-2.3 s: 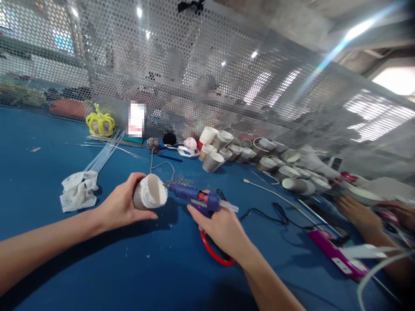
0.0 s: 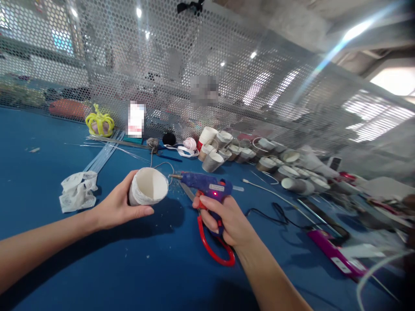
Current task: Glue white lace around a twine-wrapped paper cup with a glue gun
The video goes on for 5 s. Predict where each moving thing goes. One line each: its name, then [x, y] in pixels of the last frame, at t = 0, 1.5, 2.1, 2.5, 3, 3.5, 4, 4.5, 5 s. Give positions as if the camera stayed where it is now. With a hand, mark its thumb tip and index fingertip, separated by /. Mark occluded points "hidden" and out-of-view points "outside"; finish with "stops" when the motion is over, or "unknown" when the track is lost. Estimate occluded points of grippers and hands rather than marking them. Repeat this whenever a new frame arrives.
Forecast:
twine-wrapped paper cup with white lace: [148, 187] [148, 189] [147, 191] [149, 195] [150, 197] [150, 196] [150, 197] [150, 192] [148, 189]
blue-purple hot glue gun: [209, 187] [203, 190] [203, 193] [201, 198] [202, 197] [205, 196] [207, 194] [207, 188] [203, 191]
left hand: [153, 206]/[150, 176] [151, 211]/[153, 179] [153, 212]/[152, 180] [154, 215]/[152, 183] [154, 219]/[153, 187] [154, 221]/[154, 186] [155, 222]/[154, 187] [154, 213]/[155, 179] [155, 208]/[152, 179]
right hand: [197, 195]/[195, 205] [190, 197]/[190, 210] [187, 200]/[188, 213] [189, 207]/[195, 220] [191, 207]/[196, 221] [192, 205]/[200, 222] [194, 205]/[202, 222] [195, 195]/[194, 209] [188, 198]/[189, 213]

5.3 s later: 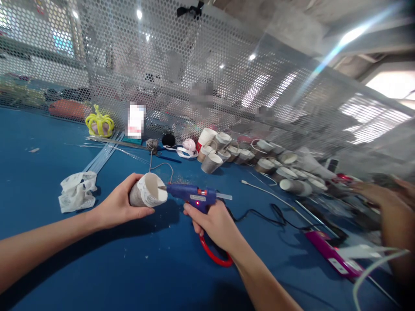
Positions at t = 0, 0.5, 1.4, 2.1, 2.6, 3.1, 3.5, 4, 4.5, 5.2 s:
twine-wrapped paper cup with white lace: [148, 191] [150, 197] [147, 188] [148, 189] [149, 192] [150, 189] [149, 190] [149, 190] [150, 190] [150, 203]
blue-purple hot glue gun: [196, 197] [202, 193] [195, 190] [196, 197] [200, 194] [207, 187] [199, 192] [200, 192] [204, 191] [205, 198]
left hand: [154, 208]/[150, 182] [154, 217]/[155, 186] [153, 215]/[149, 175] [154, 208]/[149, 177] [154, 214]/[152, 180] [152, 205]/[151, 176] [152, 207]/[150, 180] [152, 206]/[149, 176] [153, 210]/[155, 180] [147, 226]/[160, 199]
right hand: [184, 203]/[189, 219] [190, 202]/[192, 216] [189, 197]/[185, 201] [184, 202]/[188, 220] [186, 201]/[193, 224] [193, 193]/[192, 206] [185, 198]/[185, 212] [188, 199]/[188, 214] [189, 197]/[189, 210] [193, 208]/[197, 217]

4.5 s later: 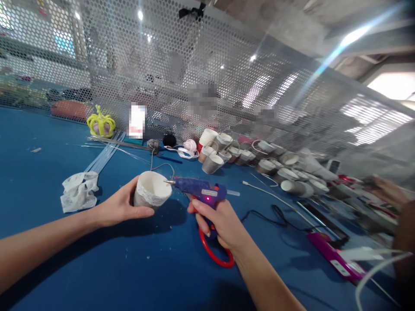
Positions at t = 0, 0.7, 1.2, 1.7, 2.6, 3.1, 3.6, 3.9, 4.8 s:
twine-wrapped paper cup with white lace: [152, 191] [152, 204] [152, 205] [151, 202] [152, 199] stops
blue-purple hot glue gun: [206, 192] [207, 198] [209, 198] [208, 194] [208, 201] [204, 201] [205, 200] stops
left hand: [154, 210]/[156, 181] [149, 226]/[162, 199] [149, 227]/[163, 198] [148, 224]/[158, 192] [153, 218]/[157, 193] [154, 221]/[159, 194] [153, 218]/[159, 192] [152, 220]/[158, 194] [151, 218]/[158, 190]
right hand: [191, 198]/[190, 211] [195, 208]/[198, 218] [196, 208]/[199, 219] [197, 207]/[199, 219] [193, 207]/[208, 225] [191, 208]/[204, 221] stops

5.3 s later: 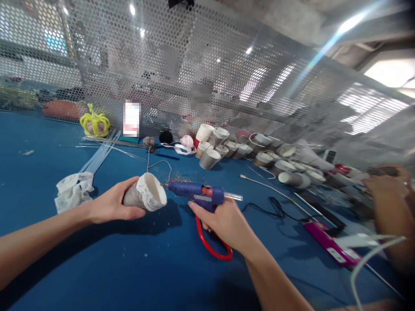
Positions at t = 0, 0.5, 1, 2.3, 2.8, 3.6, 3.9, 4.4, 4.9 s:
twine-wrapped paper cup with white lace: [145, 193] [145, 190] [144, 189] [146, 204] [145, 197] [148, 198] [148, 200] [148, 198] [144, 190]
blue-purple hot glue gun: [203, 195] [204, 195] [206, 196] [208, 191] [207, 193] [200, 187] [201, 187] [198, 191] [197, 191]
left hand: [145, 212]/[151, 186] [146, 209]/[151, 183] [145, 208]/[149, 184] [140, 224]/[156, 193] [142, 218]/[151, 185] [147, 223]/[157, 179] [148, 226]/[160, 182] [150, 225]/[159, 181] [149, 209]/[153, 178]
right hand: [190, 202]/[202, 215] [191, 202]/[204, 218] [191, 203]/[207, 223] [194, 202]/[195, 211] [194, 204]/[196, 216] [192, 198]/[191, 211] [194, 199]/[193, 212] [194, 202]/[191, 209] [187, 199]/[185, 214]

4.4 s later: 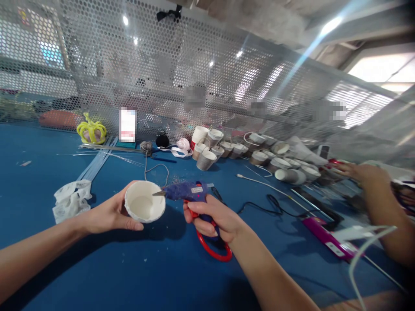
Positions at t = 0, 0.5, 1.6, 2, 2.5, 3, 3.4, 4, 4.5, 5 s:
twine-wrapped paper cup with white lace: [145, 202] [141, 195] [143, 207] [142, 206] [143, 208] [144, 224] [143, 202] [148, 203] [147, 226] [145, 205]
blue-purple hot glue gun: [193, 193] [192, 192] [198, 193] [199, 198] [201, 194] [200, 197] [199, 197] [201, 193] [197, 202] [198, 197]
left hand: [147, 229]/[155, 185] [146, 212]/[149, 182] [135, 223]/[158, 200] [138, 221]/[156, 201] [138, 225]/[156, 201] [132, 240]/[157, 218] [143, 221]/[151, 193] [145, 225]/[154, 190] [137, 259]/[161, 214] [144, 228]/[153, 196]
right hand: [189, 204]/[187, 210] [182, 201]/[182, 216] [186, 203]/[188, 215] [188, 209]/[193, 220] [189, 207]/[193, 218] [189, 211]/[193, 220] [190, 212]/[195, 222] [189, 203]/[193, 213] [186, 214]/[193, 223] [189, 210]/[195, 219]

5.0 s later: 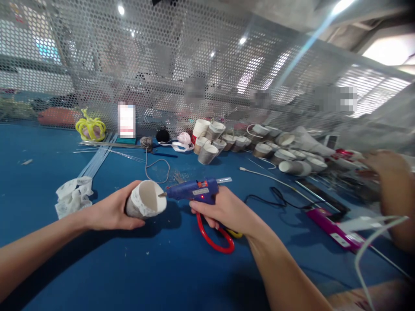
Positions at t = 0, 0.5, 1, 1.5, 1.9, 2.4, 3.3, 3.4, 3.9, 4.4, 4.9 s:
twine-wrapped paper cup with white lace: [146, 200] [149, 198] [146, 198] [144, 189] [146, 192] [143, 189] [143, 186] [142, 184] [138, 180] [140, 184] [142, 185]
blue-purple hot glue gun: [199, 191] [201, 188] [198, 191] [198, 193] [200, 189] [194, 195] [200, 182] [200, 181] [197, 184] [189, 194] [194, 189]
left hand: [145, 223]/[153, 191] [144, 215]/[153, 179] [149, 214]/[149, 182] [145, 204]/[146, 173] [141, 204]/[148, 176] [140, 196]/[142, 174] [147, 200]/[141, 172] [147, 199]/[142, 173] [147, 195]/[138, 173] [143, 193]/[137, 172] [144, 197]/[141, 169]
right hand: [189, 204]/[196, 213] [188, 199]/[193, 210] [187, 200]/[204, 220] [185, 203]/[191, 215] [187, 199]/[201, 218] [183, 206]/[190, 217] [187, 191]/[188, 204] [187, 189]/[186, 202] [182, 192]/[181, 207] [176, 203]/[182, 216] [180, 197]/[182, 211]

